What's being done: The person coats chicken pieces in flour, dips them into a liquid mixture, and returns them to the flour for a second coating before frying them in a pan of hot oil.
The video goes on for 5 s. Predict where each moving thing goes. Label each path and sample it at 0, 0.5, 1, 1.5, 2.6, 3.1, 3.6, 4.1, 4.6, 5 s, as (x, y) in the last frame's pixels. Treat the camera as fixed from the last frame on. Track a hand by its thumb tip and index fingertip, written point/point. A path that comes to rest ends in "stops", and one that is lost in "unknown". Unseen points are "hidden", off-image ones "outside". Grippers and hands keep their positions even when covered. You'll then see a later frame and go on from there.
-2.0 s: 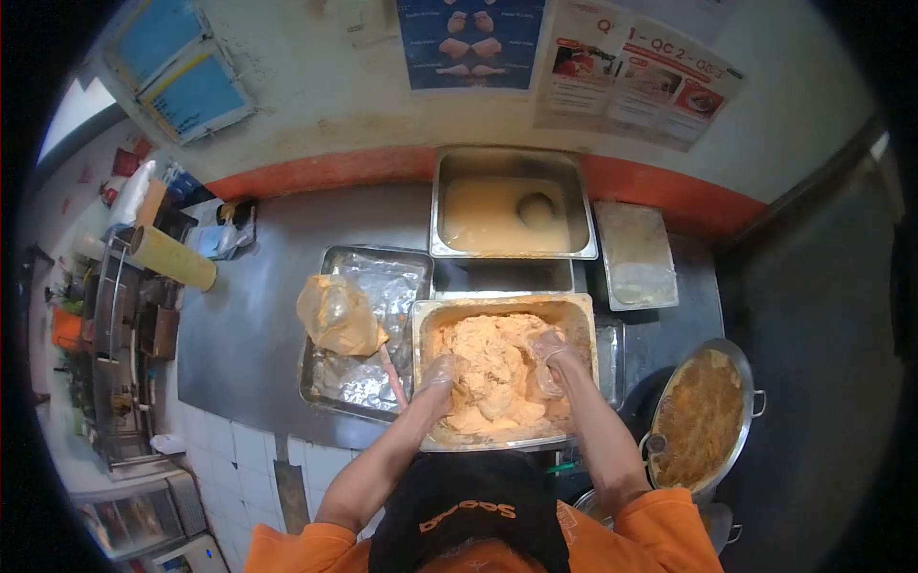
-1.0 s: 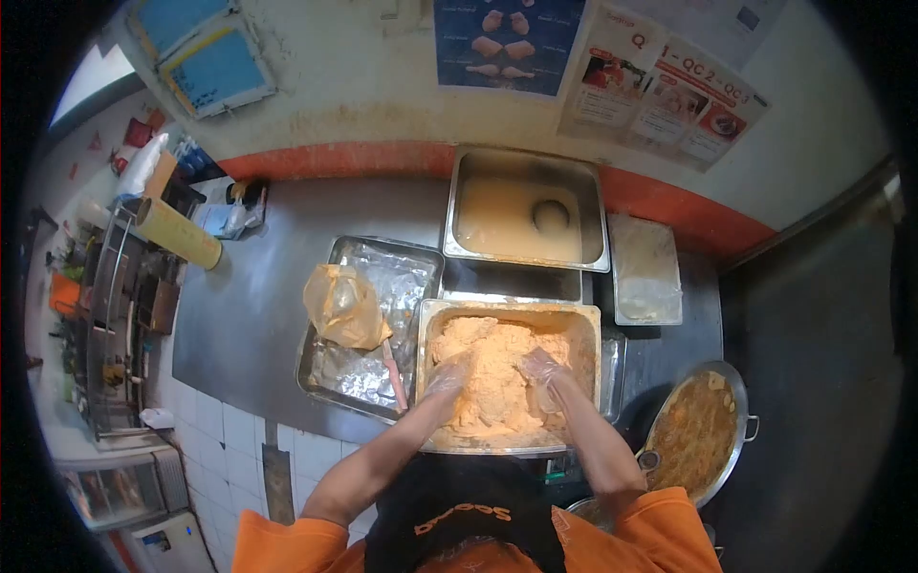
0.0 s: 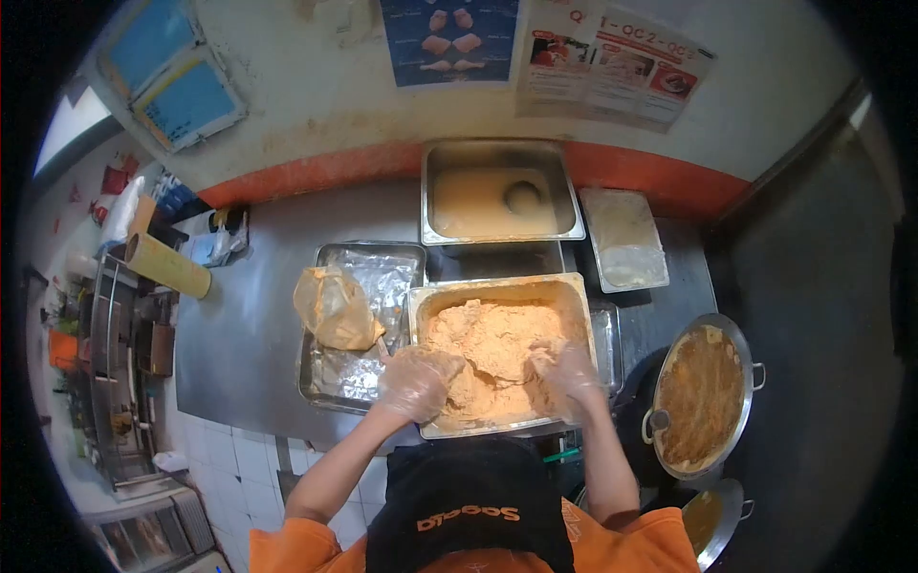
flour-coated chicken piece: (542, 370) (508, 374) (550, 375) (716, 481) hidden hidden hidden hidden hidden hidden
left hand: (445, 374)/(451, 362) (441, 369)/(440, 352) (439, 383)/(434, 373) (452, 416)/(453, 395) (459, 354)/(461, 340) (485, 282)/(491, 292) (465, 348)/(472, 345) (487, 296)/(489, 299) (467, 333)/(476, 331) (419, 349)/(432, 343)
right hand: (535, 360)/(538, 350) (493, 374)/(505, 358) (556, 384)/(574, 350) (720, 492)/(741, 475) (577, 390)/(588, 365) (519, 310)/(521, 314) (504, 369)/(508, 362) (498, 324)/(505, 326) (512, 342)/(531, 334) (518, 322)/(530, 321)

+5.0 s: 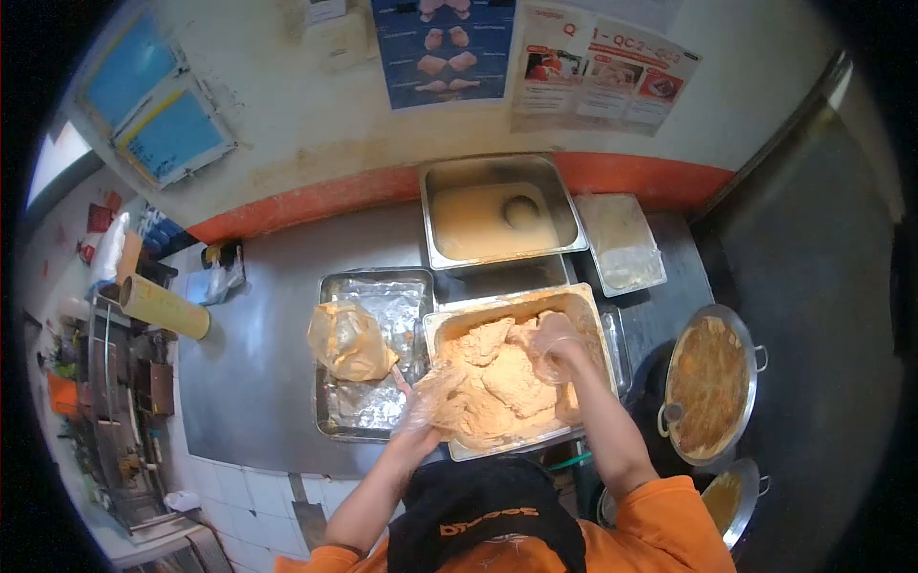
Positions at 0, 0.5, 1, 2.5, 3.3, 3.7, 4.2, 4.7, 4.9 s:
flour-coated chicken piece: (483, 341) (483, 341) (483, 341) (492, 341) (468, 353) (448, 361) (440, 356) (471, 370) (550, 404)
flour-coated chicken piece: hidden hidden hidden (540, 337) (530, 335) (516, 330) (495, 338) (573, 359) (666, 423)
left hand: (445, 376)/(454, 368) (426, 372)/(450, 363) (427, 368)/(453, 362) (503, 348)/(498, 341) (481, 363)/(483, 351) (459, 366)/(464, 352) (450, 363)/(458, 345) (487, 384)/(495, 361) (557, 411)/(572, 388)
right hand: (532, 337)/(542, 334) (535, 349)/(552, 327) (525, 336)/(543, 332) (551, 340)/(559, 335) (537, 348)/(542, 336) (524, 334)/(535, 333) (503, 346)/(513, 341) (576, 375)/(585, 353) (662, 439)/(673, 420)

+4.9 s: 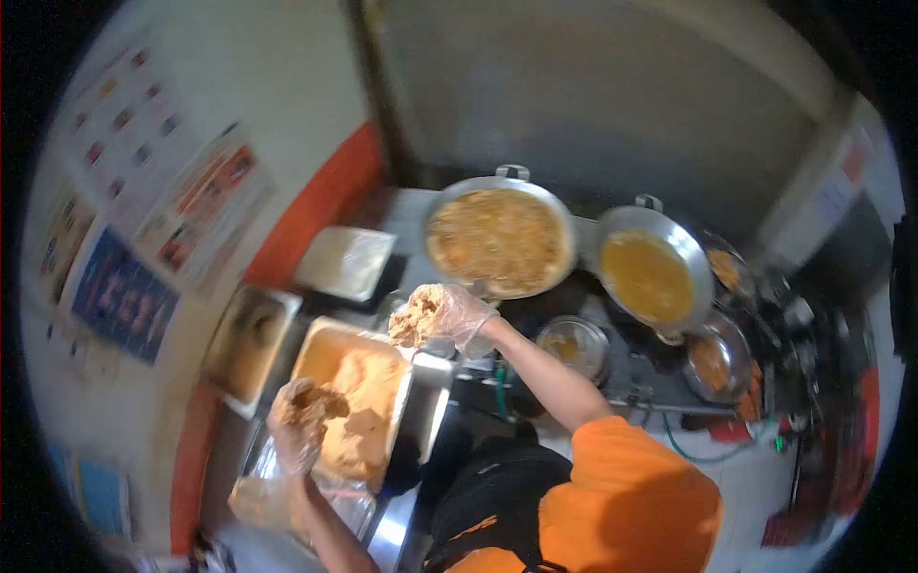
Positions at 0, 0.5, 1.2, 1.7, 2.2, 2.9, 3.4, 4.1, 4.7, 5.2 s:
flour-coated chicken piece: (313, 405) (586, 263) hidden hidden hidden hidden hidden hidden hidden hidden
flour-coated chicken piece: (416, 317) (673, 271) hidden hidden hidden hidden hidden hidden hidden hidden
flour-coated chicken piece: hidden hidden hidden (322, 434) (319, 428) (317, 425) (289, 416) (265, 425) (260, 422) (387, 339)
flour-coated chicken piece: hidden hidden hidden (348, 373) (330, 369) (346, 373) (348, 371) (356, 367) (334, 350) (517, 269)
left hand: (321, 404)/(310, 384) (597, 258)/(594, 247) (630, 269)/(626, 257) (323, 429)/(318, 422) (320, 427)/(320, 428) (316, 424)/(313, 420) (289, 414)/(285, 404) (264, 424)/(261, 415) (260, 423)/(258, 413) (383, 347)/(378, 325)
right hand: (428, 326)/(421, 307) (668, 270)/(673, 271) (675, 242)/(672, 233) (348, 365)/(354, 355) (331, 362)/(329, 351) (364, 372)/(369, 367) (375, 380)/(377, 373) (368, 372)/(371, 365) (340, 348)/(339, 340) (526, 272)/(517, 258)

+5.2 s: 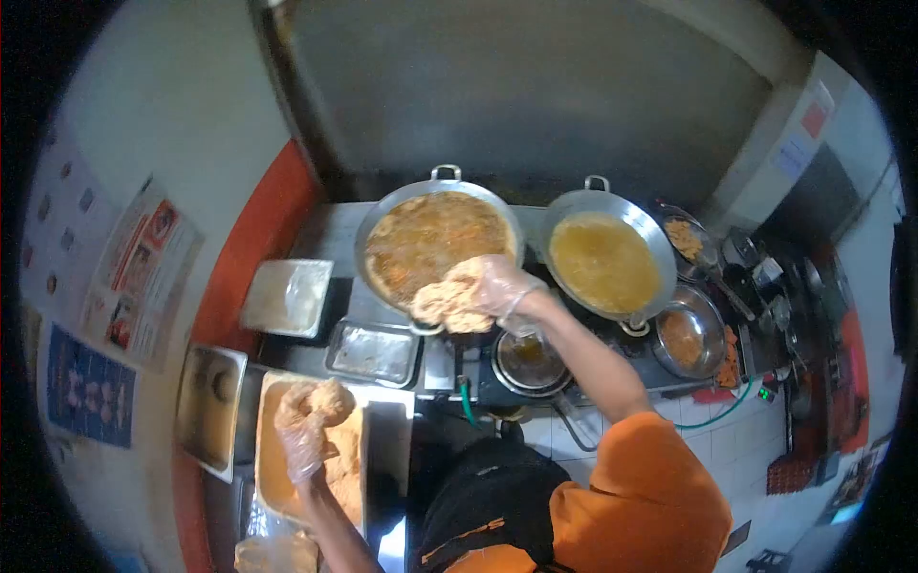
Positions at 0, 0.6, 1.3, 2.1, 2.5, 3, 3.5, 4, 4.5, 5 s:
flour-coated chicken piece: (328, 403) (587, 229) hidden hidden hidden hidden hidden hidden hidden hidden
flour-coated chicken piece: (453, 299) (615, 241) hidden hidden hidden hidden hidden hidden hidden hidden
left hand: (327, 411)/(317, 389) (599, 230)/(585, 232) (463, 351)/(445, 332) (301, 473)/(313, 466) (280, 499)/(277, 483) (290, 487)/(295, 473) (285, 477)/(301, 474) (262, 497)/(274, 482) (300, 474)/(309, 466) (256, 469)/(267, 460)
right hand: (464, 302)/(452, 287) (622, 236)/(620, 238) (514, 257)/(509, 247) (306, 466)/(310, 450) (293, 437)/(294, 418) (276, 452)/(285, 441) (305, 448)/(308, 427) (290, 439)/(294, 422) (295, 451)/(291, 439) (294, 458)/(295, 442)

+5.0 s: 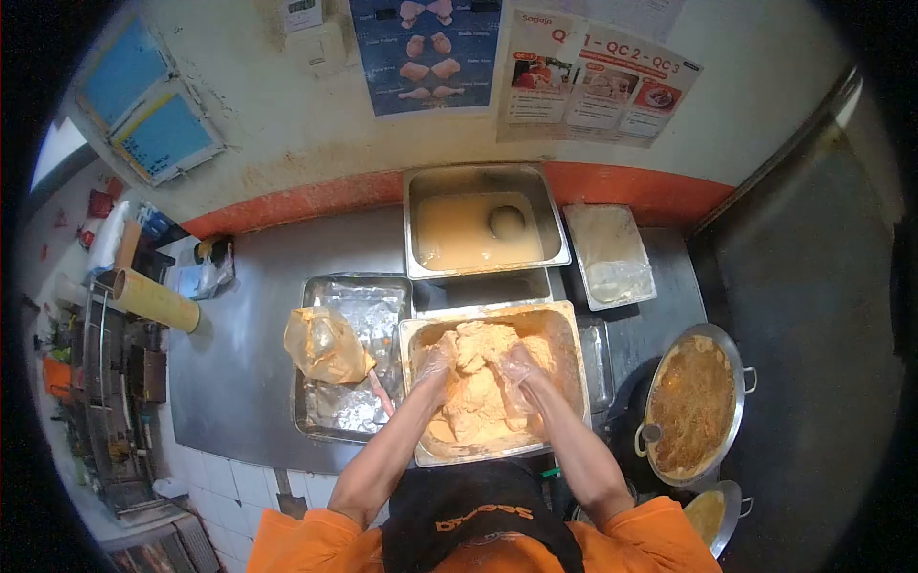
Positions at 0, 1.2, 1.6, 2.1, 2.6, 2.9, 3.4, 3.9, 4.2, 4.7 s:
flour-coated chicken piece: hidden hidden hidden hidden hidden (533, 381) (517, 369) (498, 357) (496, 367) (519, 362)
flour-coated chicken piece: hidden hidden hidden hidden hidden hidden (447, 370) (449, 370) (451, 361) (450, 350)
left hand: (455, 328)/(467, 331) (440, 364)/(455, 361) (444, 354)/(463, 352) (454, 355)/(462, 360) (435, 369)/(436, 352) (458, 384)/(455, 368) (449, 372)/(443, 363) (450, 379)/(447, 369) (453, 368)/(452, 357) (452, 354)/(457, 336)
right hand: (479, 358)/(490, 344) (487, 371)/(505, 369) (487, 397)/(497, 380) (475, 370)/(483, 354) (545, 369)/(555, 343) (530, 390)/(544, 366) (505, 385)/(520, 371) (487, 371)/(501, 364) (490, 375)/(502, 372) (509, 364)/(507, 344)

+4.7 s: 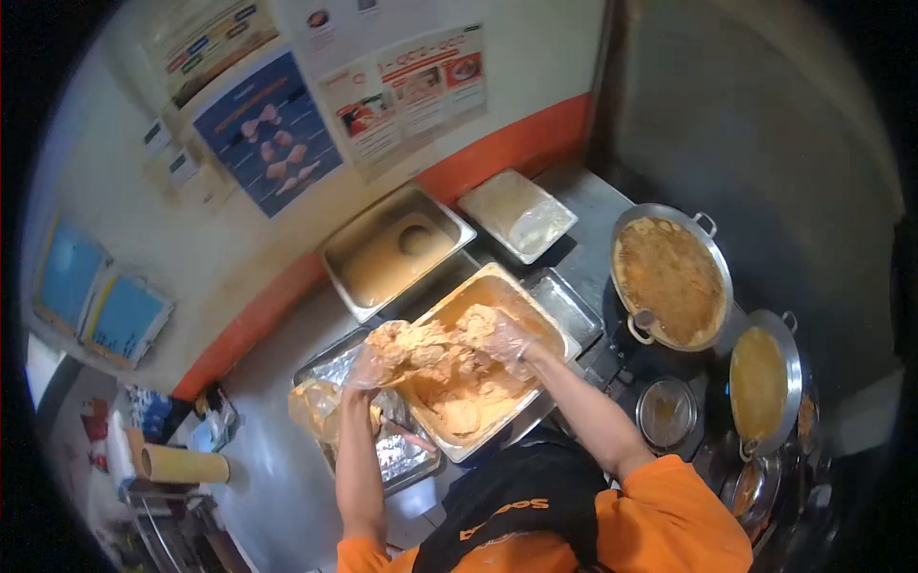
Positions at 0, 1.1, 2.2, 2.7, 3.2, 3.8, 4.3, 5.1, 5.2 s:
flour-coated chicken piece: (475, 328) (740, 339) hidden hidden hidden hidden hidden hidden hidden
flour-coated chicken piece: (410, 347) hidden (435, 386) (423, 370) (400, 358) (641, 337) (766, 343) (776, 352) (734, 338)
flour-coated chicken piece: hidden hidden hidden (476, 356) (470, 342) (721, 332) (783, 401) (778, 361) (778, 361)
left hand: (412, 348)/(410, 335) (442, 391)/(440, 369) (443, 388)/(436, 382) (432, 376)/(426, 371) (411, 369)/(405, 359) (648, 346)/(643, 339) (772, 340)/(768, 332) (778, 363)/(781, 356) (740, 347)/(738, 338)
right hand: (467, 334)/(457, 322) (741, 340)/(727, 326) (520, 346)/(516, 327) (465, 364)/(474, 351) (468, 347)/(474, 336) (742, 334)/(742, 324) (788, 406)/(784, 406) (803, 399)/(800, 392) (776, 370)/(773, 365)

